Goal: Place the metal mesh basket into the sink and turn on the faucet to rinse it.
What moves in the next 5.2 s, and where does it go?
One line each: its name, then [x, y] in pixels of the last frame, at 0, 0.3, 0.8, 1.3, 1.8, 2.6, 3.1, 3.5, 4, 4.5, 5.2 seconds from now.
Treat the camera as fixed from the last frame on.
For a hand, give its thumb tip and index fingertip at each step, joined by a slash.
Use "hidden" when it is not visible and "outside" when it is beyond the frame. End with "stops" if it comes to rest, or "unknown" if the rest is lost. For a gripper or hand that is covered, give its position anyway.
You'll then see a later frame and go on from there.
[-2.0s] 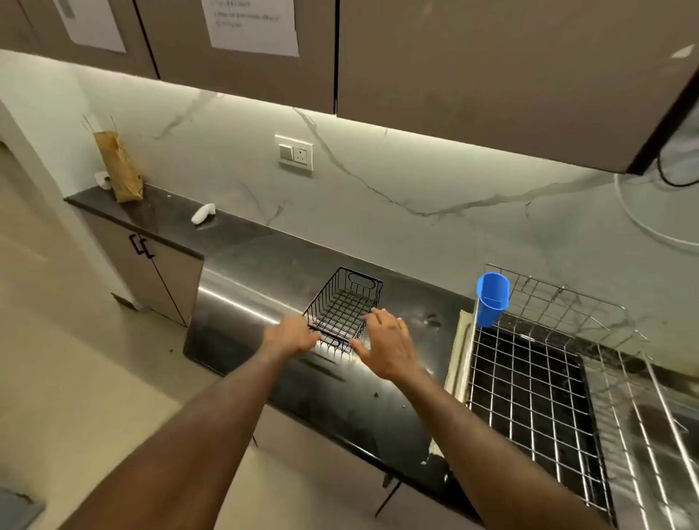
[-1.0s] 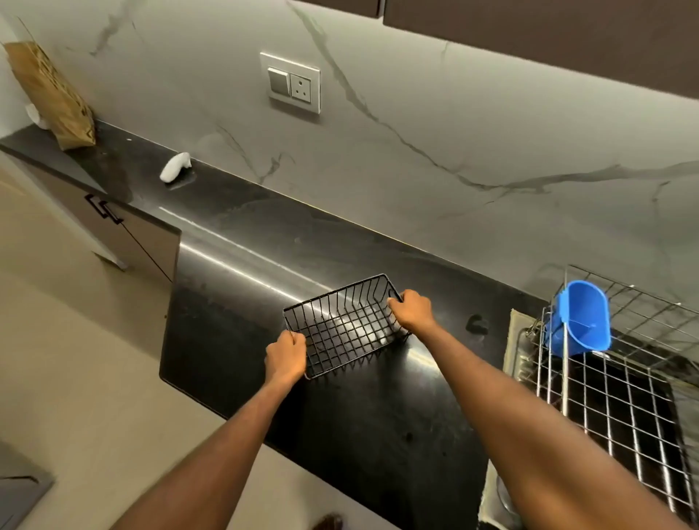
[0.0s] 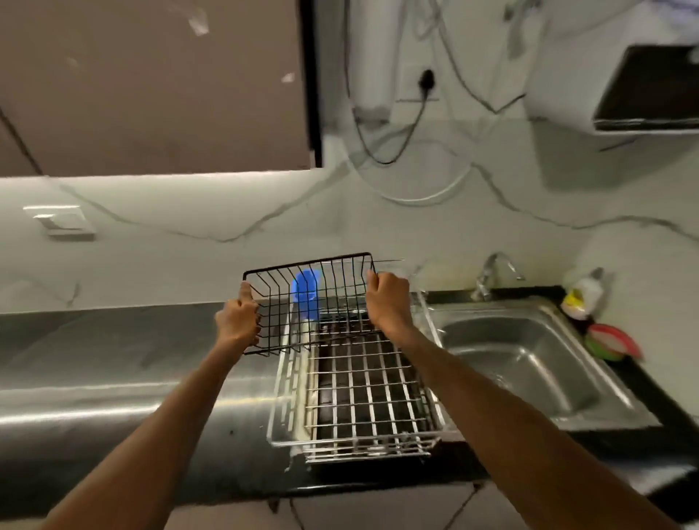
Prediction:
black wire mesh basket: [310, 304] [436, 285] [515, 291] [527, 325] [537, 357] [542, 356] [539, 348] [551, 334] [559, 335] [529, 326] [550, 319]
chrome faucet handle: [479, 288] [479, 288] [479, 288] [479, 288] [479, 288] [488, 286] [494, 282] stops
left hand: [244, 280]/[261, 310] [378, 252]/[382, 285] [469, 252]/[466, 288] [478, 297]/[471, 315] [488, 341]/[483, 347] [501, 295]/[497, 285] [507, 298]/[500, 296] [495, 309]/[495, 314] [500, 308]/[505, 323] [476, 322]/[488, 339] [500, 304]/[505, 311]
right hand: [370, 268]/[369, 293] [505, 268]/[495, 290] [583, 281]/[575, 301] [576, 317]/[575, 331] [577, 360]/[573, 365] [587, 353]/[587, 358] [581, 349]/[584, 356] [597, 341]/[596, 343] [594, 336]/[598, 329] [553, 311]/[554, 311] [576, 307]/[576, 312]

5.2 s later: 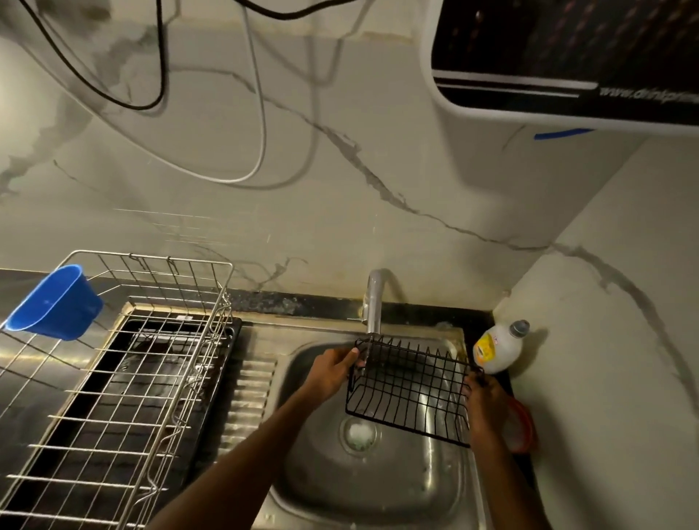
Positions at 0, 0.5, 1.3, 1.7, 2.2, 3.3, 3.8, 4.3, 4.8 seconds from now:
black wire mesh basket: [413, 390] [362, 393] [366, 400] [371, 403] [346, 394] [348, 398] [356, 404] [393, 388] [407, 389]
left hand: [355, 352]/[361, 361] [310, 393]/[306, 390] [335, 393]/[322, 361] [340, 369]/[348, 367] [308, 379]/[312, 376] [314, 411]/[310, 394] [315, 434]/[309, 417] [355, 392]/[344, 361] [355, 362]/[359, 356]
right hand: [467, 373]/[466, 377] [399, 351]/[401, 351] [366, 362]/[377, 344] [338, 369]/[341, 341] [346, 354]/[343, 329] [367, 361]/[344, 341] [385, 353]/[382, 330] [418, 426]/[437, 362] [413, 454]/[427, 418]

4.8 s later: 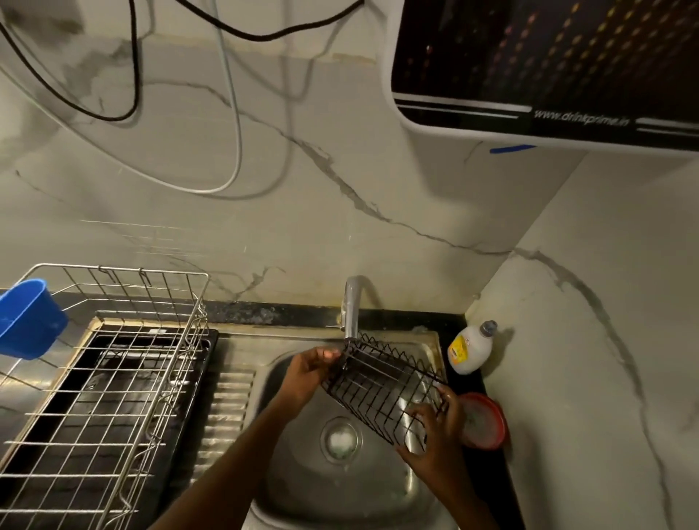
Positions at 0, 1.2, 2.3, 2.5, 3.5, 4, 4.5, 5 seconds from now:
black wire mesh basket: [384, 391] [306, 387] [362, 364] [337, 361] [386, 401] [381, 401] [341, 383] [324, 390]
left hand: [334, 368]/[337, 361] [252, 405]/[260, 412] [312, 370]/[315, 365] [286, 376]/[290, 367] [333, 370]/[333, 355] [322, 379]/[333, 376] [292, 404]/[289, 361] [288, 405]/[277, 355]
right hand: [392, 455]/[404, 418] [343, 424]/[351, 391] [391, 421]/[400, 377] [372, 414]/[376, 369] [438, 398]/[413, 440] [427, 417]/[428, 437] [348, 365]/[338, 358] [339, 412]/[337, 415]

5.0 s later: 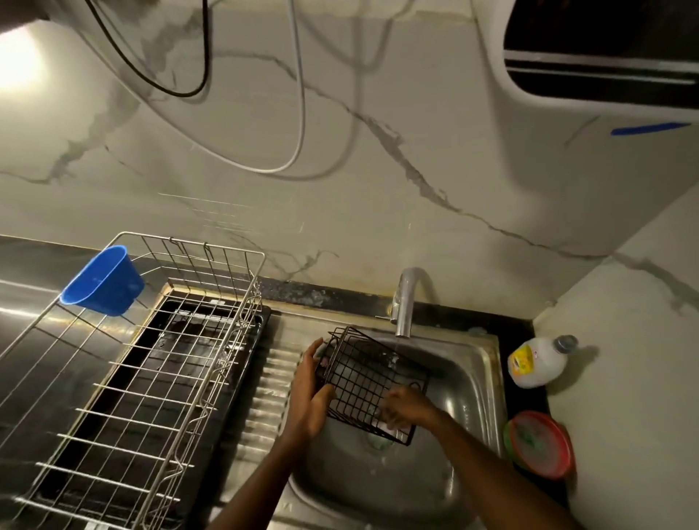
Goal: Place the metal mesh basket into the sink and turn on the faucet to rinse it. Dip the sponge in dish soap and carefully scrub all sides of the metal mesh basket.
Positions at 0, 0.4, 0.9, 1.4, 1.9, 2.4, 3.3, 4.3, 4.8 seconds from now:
black wire mesh basket: [369, 385] [376, 393] [377, 420] [367, 418] [364, 420] [352, 407] [371, 456] stops
small green sponge: [528, 439] [528, 439] [528, 439] [528, 439] [528, 439] [528, 439] hidden hidden [546, 440]
left hand: [332, 394]/[325, 342] [328, 394]/[321, 358] [340, 400]/[328, 369] [352, 397]/[323, 369] [338, 404]/[312, 378] [345, 406]/[314, 386] [339, 447]/[328, 433] [360, 465]/[327, 422] [367, 474]/[335, 401]
right hand: [382, 406]/[380, 409] [390, 378]/[389, 379] [402, 378]/[403, 386] [377, 330]/[371, 332] [376, 321]/[374, 316] [409, 383]/[403, 370] [522, 444]/[522, 429] [521, 453]/[517, 441] [544, 438]/[551, 436]

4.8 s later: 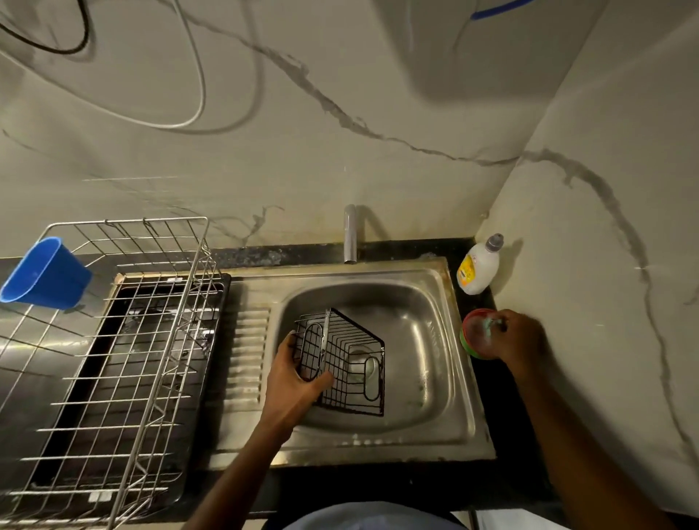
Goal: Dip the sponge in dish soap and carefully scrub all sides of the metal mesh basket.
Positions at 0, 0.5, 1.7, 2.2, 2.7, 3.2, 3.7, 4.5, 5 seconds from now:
black wire mesh basket: [340, 363] [337, 364] [332, 356] [326, 352] [336, 344] [331, 351] [341, 343] stops
small green sponge: [489, 326] [393, 323] [342, 326] [332, 326] [315, 340] [339, 337] [363, 334] [329, 358] [364, 333]
left hand: [335, 378]/[299, 331] [337, 407]/[326, 325] [354, 380]/[328, 330] [346, 372]/[321, 345] [350, 371]/[328, 348] [353, 368]/[328, 342] [355, 368]/[328, 341] [352, 367]/[330, 341] [358, 365]/[328, 332]
right hand: [488, 325]/[494, 323] [398, 324]/[396, 313] [350, 324]/[347, 325] [337, 334]/[331, 334] [324, 351]/[323, 347] [341, 330]/[337, 331] [370, 328]/[369, 328] [337, 360]/[334, 357] [370, 332]/[366, 330]

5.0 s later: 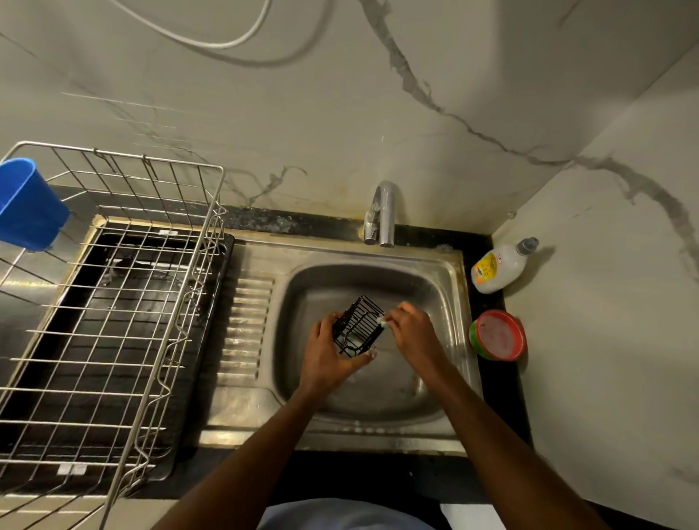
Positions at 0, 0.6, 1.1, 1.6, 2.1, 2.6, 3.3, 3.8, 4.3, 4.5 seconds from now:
black wire mesh basket: [358, 327] [357, 331] [357, 329] [355, 337] [351, 342] [360, 326] [358, 327] [358, 330] [362, 342] [369, 344]
small green sponge: [383, 321] [349, 353] [338, 344] [367, 308] [338, 315] [335, 335] [334, 345] [334, 348] [374, 365] [379, 339]
left hand: [375, 354]/[342, 315] [368, 380]/[339, 320] [364, 381]/[337, 325] [369, 383]/[339, 325] [368, 381]/[337, 326] [366, 381]/[339, 325] [369, 375]/[339, 328] [367, 373]/[342, 329] [389, 381]/[349, 346] [389, 371]/[345, 346]
right hand: [388, 321]/[383, 317] [355, 370]/[349, 358] [340, 347]/[340, 347] [364, 311]/[361, 304] [350, 331]/[336, 322] [337, 338]/[333, 342] [339, 340]/[334, 338] [342, 361]/[336, 353] [374, 370]/[370, 365] [381, 338]/[379, 331]

